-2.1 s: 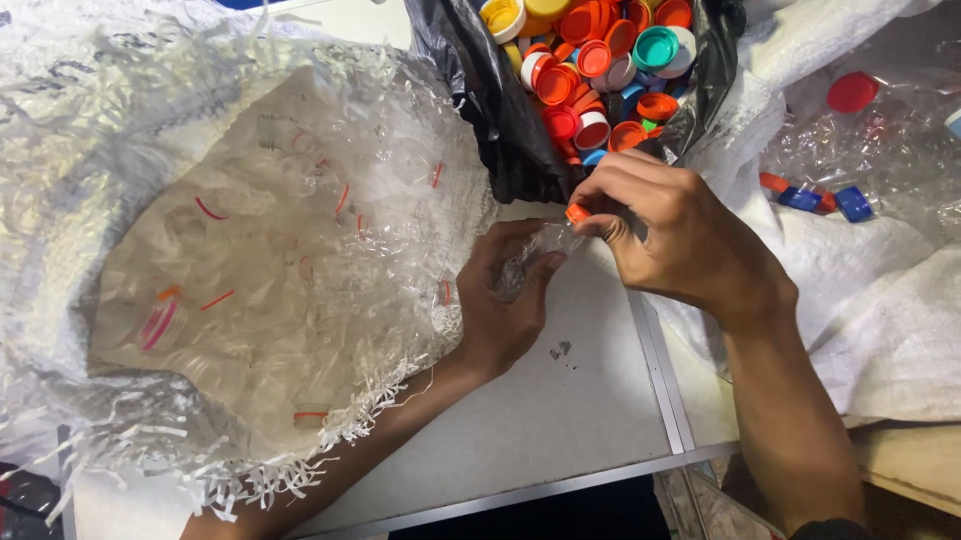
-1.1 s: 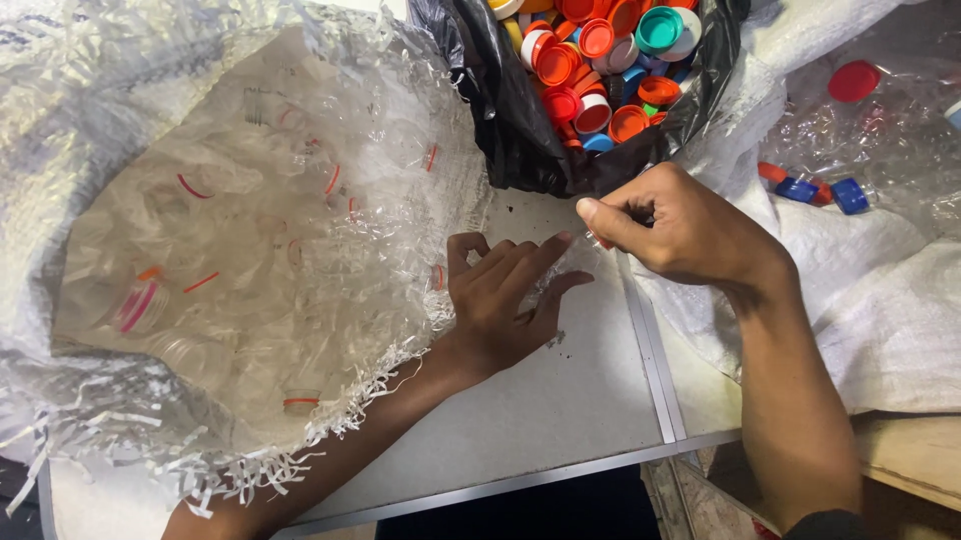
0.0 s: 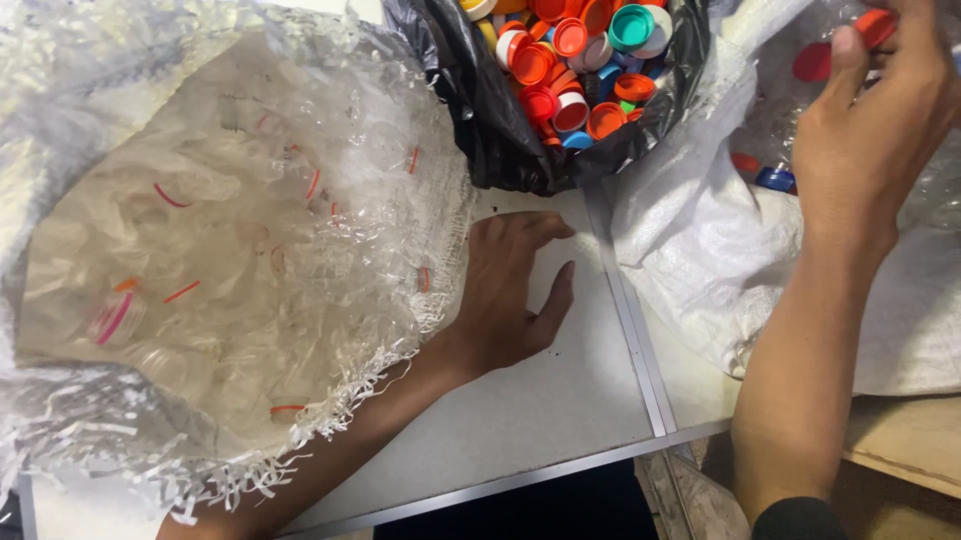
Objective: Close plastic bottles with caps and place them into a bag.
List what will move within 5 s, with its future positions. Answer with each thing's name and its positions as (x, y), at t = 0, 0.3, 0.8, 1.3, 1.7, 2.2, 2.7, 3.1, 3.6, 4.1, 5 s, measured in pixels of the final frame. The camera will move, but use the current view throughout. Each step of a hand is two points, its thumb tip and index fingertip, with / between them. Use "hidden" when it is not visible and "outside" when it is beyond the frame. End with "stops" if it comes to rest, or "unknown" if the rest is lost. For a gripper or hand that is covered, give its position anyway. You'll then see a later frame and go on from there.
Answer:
orange bottle cap: (875, 27) (829, 49) (751, 84) stops
clear plastic bottle with orange neck ring: (380, 274) (380, 274) (380, 274) (454, 234) (539, 247) (549, 251) (537, 243) (537, 241) (540, 243) (543, 244) (537, 232)
orange bottle cap: hidden hidden hidden hidden hidden hidden hidden hidden hidden (590, 115) (545, 190)
left hand: (566, 270)/(562, 225) (576, 291)/(585, 270) (593, 421)/(592, 399) (570, 331)/(579, 329) (548, 269)/(526, 221) (568, 273)/(530, 191) (563, 258)/(506, 191) (563, 254)/(499, 194) (565, 259)/(503, 198) (567, 261)/(509, 197) (559, 248)/(509, 179)
right hand: (845, 70)/(858, 42) (792, 76)/(808, 44) (435, 286)/(430, 251) (483, 247)/(489, 226) (571, 220)/(597, 220) (649, 117)/(647, 104) (630, 122)/(636, 79) (591, 119)/(582, 76) (585, 118)/(586, 97) (578, 126)/(585, 112) (566, 204)/(538, 172)

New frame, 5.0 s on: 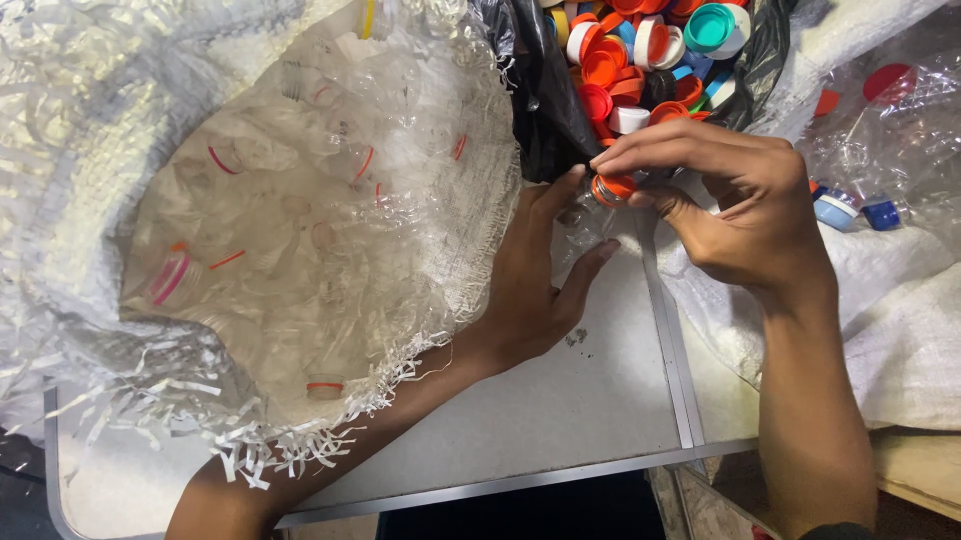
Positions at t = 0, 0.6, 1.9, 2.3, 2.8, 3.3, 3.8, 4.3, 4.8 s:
clear plastic bottle with orange neck ring: (583, 229) (595, 236) (582, 233) (586, 234) (593, 247) (592, 247) (592, 243) stops
orange bottle cap: (614, 186) (634, 191) (620, 191) (626, 189) (633, 213) (635, 210) (634, 207) (639, 209) hidden
left hand: (612, 248)/(573, 171) (622, 258)/(602, 175) (615, 250)/(599, 173) (616, 249)/(598, 169) (626, 275)/(604, 189) (628, 276)/(611, 190) (620, 263)/(610, 182) (625, 267)/(618, 186) (615, 267)/(608, 195)
right hand: (633, 202)/(612, 166) (615, 206)/(654, 188) (620, 218)/(638, 186) (607, 209)/(631, 169) (670, 229)/(626, 196) (649, 231)/(629, 191) (614, 230)/(643, 186) (621, 213)/(657, 202) (622, 197)/(674, 222)

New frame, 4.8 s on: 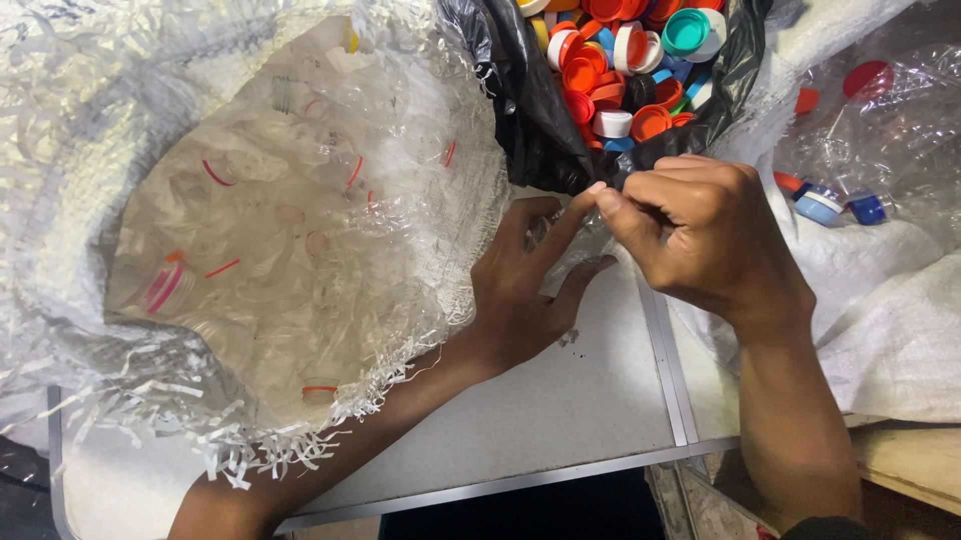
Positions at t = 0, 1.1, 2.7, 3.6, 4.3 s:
left hand: (605, 267)/(594, 196) (596, 257)/(604, 197) (594, 259)/(576, 213) (608, 298)/(613, 278) (603, 297)/(600, 278)
right hand: (608, 197)/(660, 221) (607, 207)/(652, 233) outside (644, 207)/(627, 202) (510, 251)/(482, 224)

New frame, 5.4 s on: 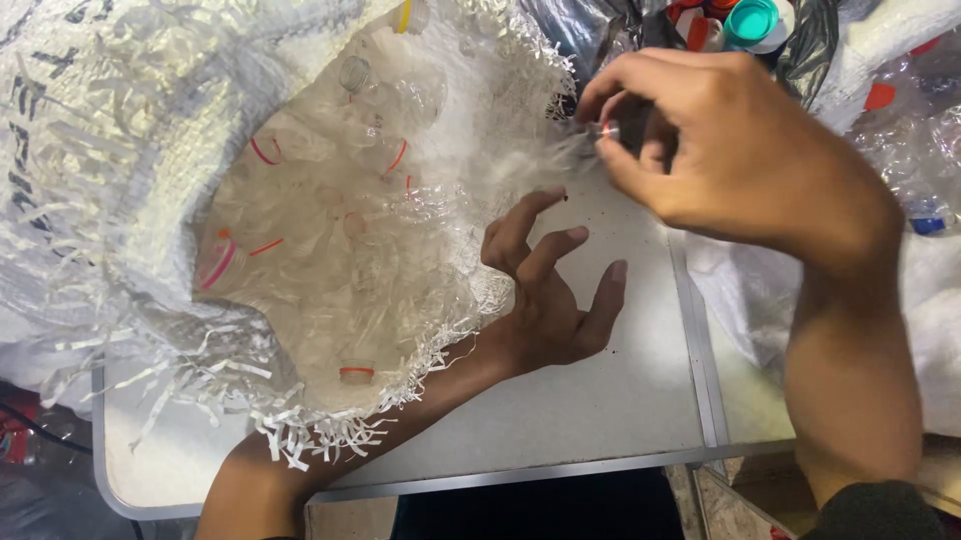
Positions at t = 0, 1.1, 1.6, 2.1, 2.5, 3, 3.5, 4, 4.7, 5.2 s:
clear plastic bottle with orange neck ring: (553, 156) (616, 238) (617, 240) (617, 242) (617, 243) (618, 241) (618, 241) (621, 240) (613, 234) (608, 237)
orange bottle cap: hidden hidden hidden hidden hidden hidden hidden hidden (669, 180) (648, 205)
orange bottle cap: (711, 126) (711, 126) (724, 124) (791, 77) (756, 86) (746, 77) (760, 81) (763, 81) stops
left hand: (619, 267)/(584, 232) (650, 253)/(625, 190) (650, 254)/(628, 191) (650, 256)/(628, 194) (651, 257)/(630, 197) (650, 256)/(630, 197) (648, 255)/(631, 196) (651, 255)/(629, 196) (642, 250)/(627, 193) (641, 244)/(618, 191)
right hand: (605, 144)/(591, 110) (715, 111)/(717, 88) (729, 135)/(749, 117) (781, 115)/(787, 90) (763, 124)/(764, 105) (766, 102)/(774, 83) (756, 103)/(750, 80) (704, 127)/(712, 106) (681, 197)/(665, 161) (679, 222)/(637, 184)

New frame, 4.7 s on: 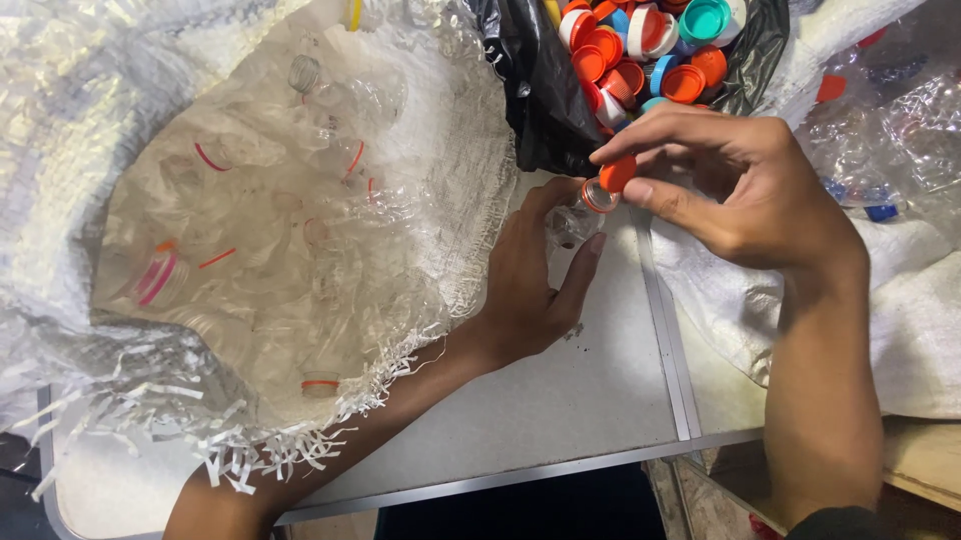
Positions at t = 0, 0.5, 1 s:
orange bottle cap: (617, 172) (598, 200) (597, 200)
right hand: (630, 189)/(612, 153) (631, 215)/(585, 178) (599, 216)/(609, 181)

